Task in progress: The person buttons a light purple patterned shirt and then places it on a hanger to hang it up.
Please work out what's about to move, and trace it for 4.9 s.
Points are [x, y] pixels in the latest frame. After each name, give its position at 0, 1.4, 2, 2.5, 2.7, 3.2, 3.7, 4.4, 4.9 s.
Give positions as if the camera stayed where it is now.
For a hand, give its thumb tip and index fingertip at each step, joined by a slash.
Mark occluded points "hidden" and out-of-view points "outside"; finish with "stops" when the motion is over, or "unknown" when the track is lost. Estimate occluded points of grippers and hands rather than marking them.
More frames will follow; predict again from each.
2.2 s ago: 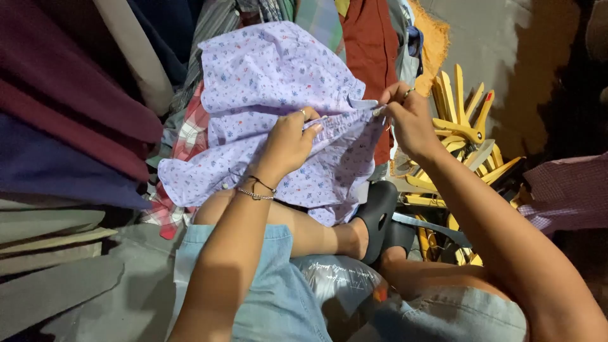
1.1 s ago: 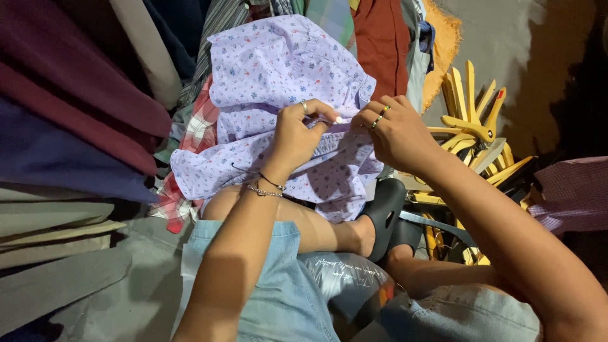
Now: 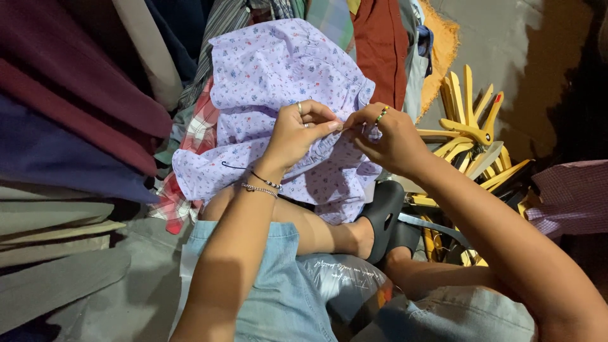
left hand: [338, 125]/[336, 115] [343, 130]/[337, 113] [347, 124]/[350, 122] [337, 117]/[345, 126] [339, 122]/[346, 130] [338, 126]/[349, 133] [334, 115]/[344, 125] [344, 128]/[342, 128] [349, 131]/[345, 124]
right hand: [350, 135]/[347, 128] [353, 134]/[355, 126] [351, 132]/[350, 118] [349, 127]/[350, 119] [352, 125]/[353, 129] [353, 117]/[351, 126] [350, 124]/[350, 127] [351, 138]/[349, 132] [353, 136]/[349, 134]

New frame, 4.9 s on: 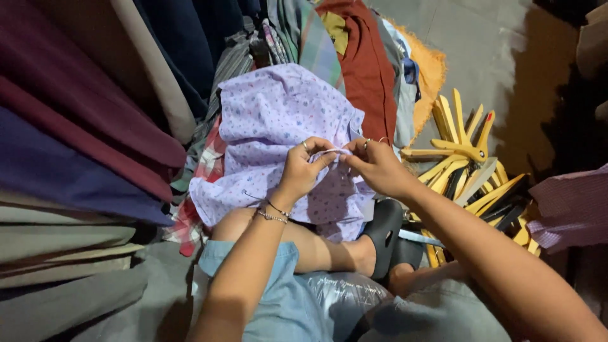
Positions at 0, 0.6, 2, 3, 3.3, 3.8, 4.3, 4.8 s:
left hand: [338, 154]/[335, 148] [330, 163]/[336, 169] [328, 165]/[345, 168] [332, 165]/[332, 167] [334, 166]/[333, 169] [340, 169]/[339, 167] [340, 171]/[339, 166] [344, 166]/[344, 160]
right hand: [341, 158]/[338, 157] [347, 160]/[347, 154] [355, 165]/[354, 172] [340, 182]/[341, 162] [348, 172]/[345, 160] [355, 170]/[347, 163] [356, 167]/[350, 164] [349, 168]/[346, 168]

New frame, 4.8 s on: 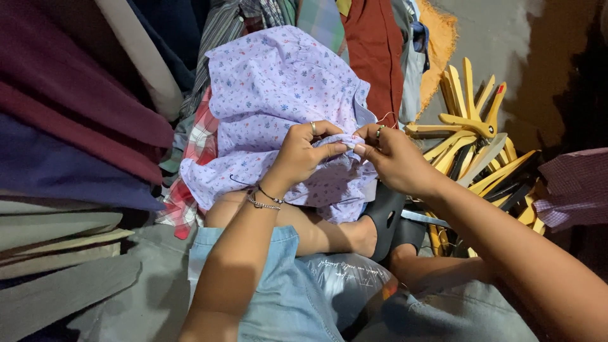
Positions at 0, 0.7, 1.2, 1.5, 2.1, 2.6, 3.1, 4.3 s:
left hand: [347, 146]/[347, 139] [354, 152]/[349, 140] [318, 149]/[319, 134] [312, 152]/[315, 134] [327, 139]/[326, 131] [333, 137]/[333, 128] [329, 133]/[329, 122] [344, 151]/[344, 139]
right hand: [352, 148]/[349, 147] [348, 149]/[345, 150] [371, 134]/[369, 134] [378, 136]/[375, 132] [360, 152]/[362, 146] [346, 149]/[340, 145] [344, 166]/[338, 153] [350, 146]/[347, 140]

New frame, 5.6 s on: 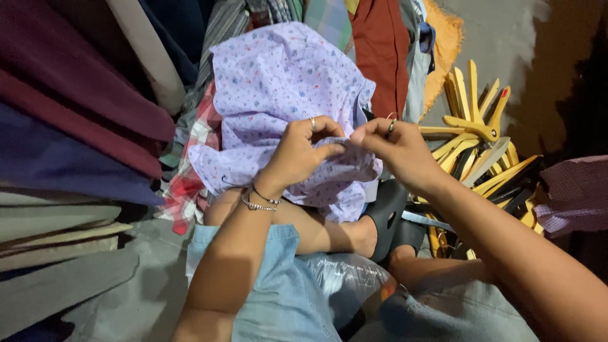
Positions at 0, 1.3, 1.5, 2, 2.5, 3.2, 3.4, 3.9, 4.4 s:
left hand: [342, 148]/[343, 136] [336, 138]/[336, 152] [335, 137]/[341, 152] [333, 138]/[355, 144] [341, 140]/[342, 139] [342, 142]/[341, 129] [339, 138]/[337, 129] [345, 136]/[346, 134] [349, 140]/[348, 135]
right hand: [353, 136]/[350, 137] [359, 142]/[356, 142] [359, 144]/[357, 146] [360, 144]/[356, 143] [350, 151]/[349, 142] [349, 144]/[347, 137] [347, 143]/[344, 139] [351, 146]/[349, 139] [357, 150]/[354, 142]

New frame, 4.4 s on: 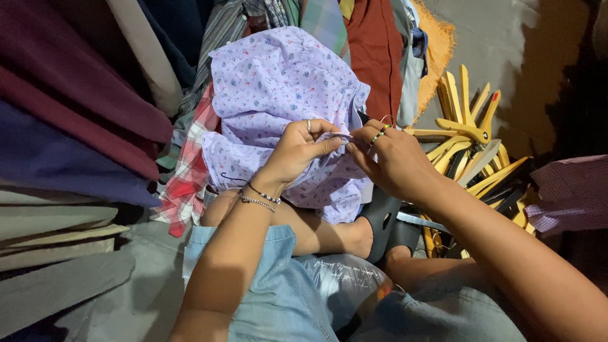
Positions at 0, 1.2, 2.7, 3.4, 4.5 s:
left hand: [345, 139]/[344, 134] [351, 154]/[339, 127] [334, 137]/[325, 131] [334, 127]/[335, 148] [304, 119]/[321, 112]
right hand: [353, 149]/[351, 141] [353, 144]/[349, 144] [398, 129]/[396, 129] [401, 135]/[396, 141] [373, 165]/[368, 181]

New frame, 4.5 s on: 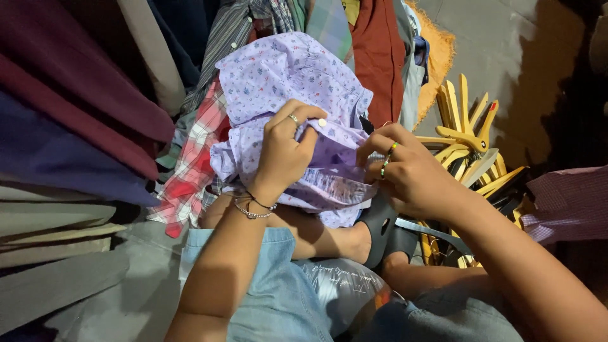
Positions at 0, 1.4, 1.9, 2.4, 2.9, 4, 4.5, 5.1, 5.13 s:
left hand: [308, 123]/[326, 117] [344, 157]/[354, 144] [347, 152]/[362, 151] [351, 157]/[358, 145] [352, 162]/[361, 146] [349, 155]/[353, 147] [348, 151]/[352, 144] [353, 154]/[355, 142] [352, 154]/[355, 142]
right hand: [376, 171]/[371, 186] [362, 180]/[361, 179] [358, 167]/[352, 160] [367, 162]/[362, 154] [371, 158]/[369, 151] [361, 157]/[356, 149] [361, 156]/[358, 148] [365, 158]/[364, 153] [365, 157]/[363, 153]

